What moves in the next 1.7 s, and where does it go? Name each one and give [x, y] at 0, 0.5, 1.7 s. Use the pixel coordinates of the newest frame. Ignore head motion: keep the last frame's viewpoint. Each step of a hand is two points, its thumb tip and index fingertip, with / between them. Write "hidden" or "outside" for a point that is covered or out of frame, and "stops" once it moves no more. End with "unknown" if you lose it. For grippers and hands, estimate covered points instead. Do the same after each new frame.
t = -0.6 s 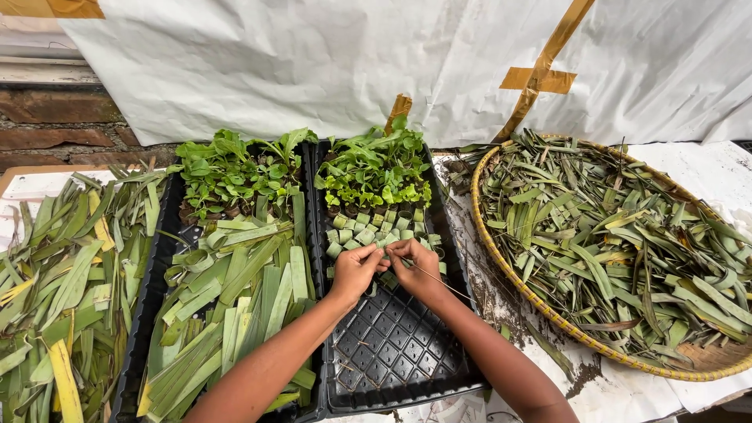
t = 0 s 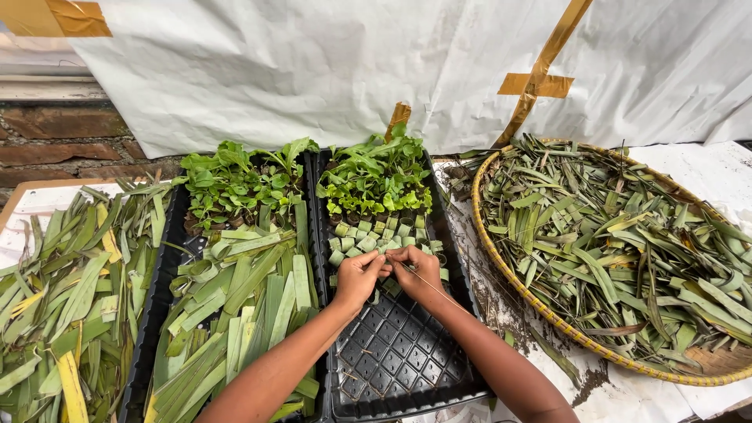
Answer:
thin wooden stick: [431, 286] [442, 259] [447, 243]
right hand: [388, 258]/[395, 261] [393, 247]/[400, 247] [399, 244]/[405, 244]

